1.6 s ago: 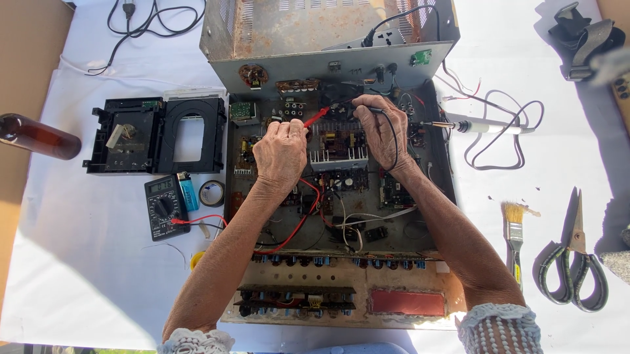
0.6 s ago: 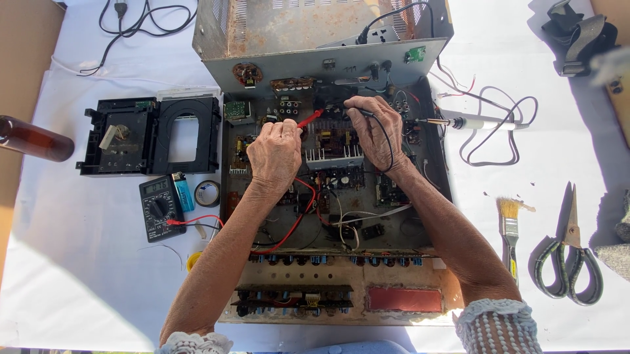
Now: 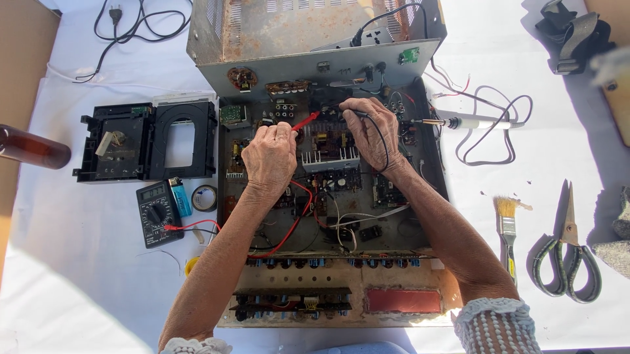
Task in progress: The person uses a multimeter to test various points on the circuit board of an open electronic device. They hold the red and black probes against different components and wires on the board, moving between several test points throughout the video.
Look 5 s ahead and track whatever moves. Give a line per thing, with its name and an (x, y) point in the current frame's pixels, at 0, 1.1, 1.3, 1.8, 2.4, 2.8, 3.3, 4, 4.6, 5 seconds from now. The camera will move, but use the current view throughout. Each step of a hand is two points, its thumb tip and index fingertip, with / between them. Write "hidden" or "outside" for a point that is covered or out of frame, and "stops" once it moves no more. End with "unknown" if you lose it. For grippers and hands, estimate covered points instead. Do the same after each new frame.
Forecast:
red multimeter probe: (303, 123) (306, 123) (305, 121) (307, 125) (313, 129) (316, 134) (315, 134) (310, 134) stops
black multimeter probe: (351, 110) (359, 103) (361, 99) (367, 98) (374, 104) (379, 107) (377, 110) stops
left hand: (296, 131)/(286, 138) (295, 128)/(288, 133) (294, 129)/(287, 134) (297, 131)/(289, 134) (301, 133)/(293, 135) (305, 137)/(300, 139) (302, 137)/(297, 141) (300, 138)/(294, 137) stops
right hand: (347, 110)/(340, 105) (354, 99)/(346, 98) (353, 96)/(345, 96) (363, 94)/(356, 97) (370, 100)/(365, 109) (375, 106)/(371, 113) (371, 110)/(371, 113) stops

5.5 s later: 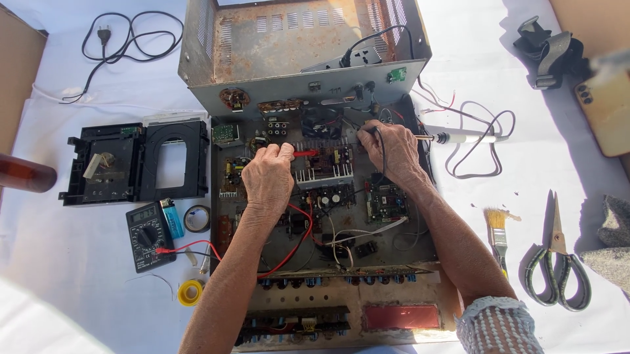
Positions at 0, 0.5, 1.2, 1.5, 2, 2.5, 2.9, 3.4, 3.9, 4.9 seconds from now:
red multimeter probe: (301, 154) (301, 155) (302, 154) (300, 152) (303, 152) (303, 152) (303, 153) (304, 153) (298, 145) (290, 204)
black multimeter probe: (367, 130) (367, 130) (368, 130) (367, 130) (368, 130) (368, 131) (367, 132) (368, 131) (380, 125) (346, 205)
left hand: (292, 157)/(288, 156) (290, 159)/(290, 154) (286, 162)/(290, 151) (285, 161)/(288, 151) (289, 162)/(291, 153) (287, 160)/(291, 154) (285, 160)/(291, 155) (286, 160)/(291, 154) (283, 155)/(285, 152) (282, 211)/(275, 207)
right hand: (362, 130)/(362, 133) (363, 129)/(361, 131) (362, 130)/(362, 132) (363, 130)/(362, 132) (363, 132)/(362, 134) (362, 132)/(361, 134) (362, 131)/(360, 134) (364, 131)/(362, 133) (376, 121)/(372, 129) (339, 205)/(333, 202)

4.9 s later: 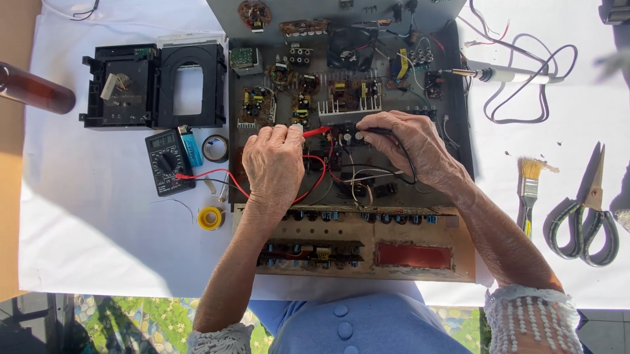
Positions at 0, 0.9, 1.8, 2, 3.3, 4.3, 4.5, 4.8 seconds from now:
right hand: (366, 129)/(359, 126) (356, 136)/(349, 130) (355, 127)/(347, 123) stops

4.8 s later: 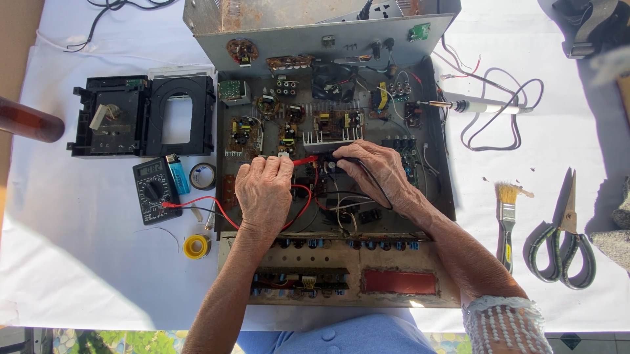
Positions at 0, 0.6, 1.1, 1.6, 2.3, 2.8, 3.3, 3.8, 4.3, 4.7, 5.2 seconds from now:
left hand: (284, 170)/(285, 160) (284, 170)/(284, 160) (282, 168)/(285, 160) (282, 169)/(286, 160) (294, 166)/(289, 164) (296, 173)/(292, 172) (297, 175)/(294, 177) (294, 174)/(293, 173) (292, 161)/(294, 156) (298, 161)/(300, 156) (299, 159)/(299, 152)

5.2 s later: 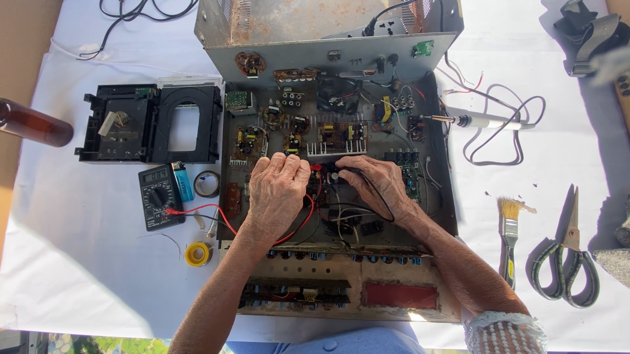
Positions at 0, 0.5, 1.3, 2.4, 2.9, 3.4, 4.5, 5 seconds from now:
black multimeter probe: (346, 168) (346, 169) (348, 169) (352, 180) (350, 177) stops
right hand: (341, 168)/(335, 162) (342, 169)/(336, 163) (343, 168)/(338, 163) (340, 183)/(338, 182) (341, 179)/(336, 180) stops

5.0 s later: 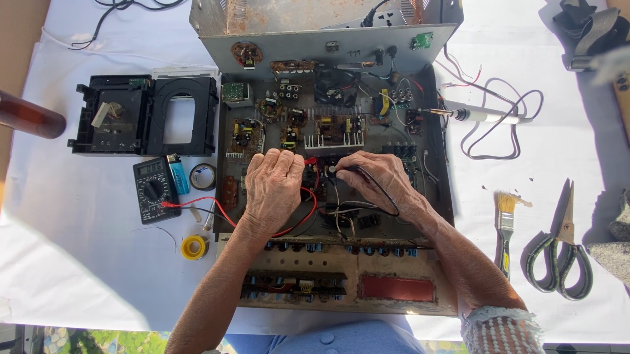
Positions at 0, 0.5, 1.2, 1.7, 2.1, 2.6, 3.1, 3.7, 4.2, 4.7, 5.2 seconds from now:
black multimeter probe: (346, 168) (346, 169) (346, 169) (347, 168) (347, 168) (348, 168) (370, 151) (352, 166) (340, 166) stops
right hand: (338, 170)/(335, 169) (337, 172)/(335, 172) (338, 172)/(334, 172) (339, 171)/(336, 171) (338, 170)/(336, 169) (340, 170)/(340, 170) (362, 149)/(355, 149) (342, 166)/(340, 166) (331, 167)/(331, 168) stops

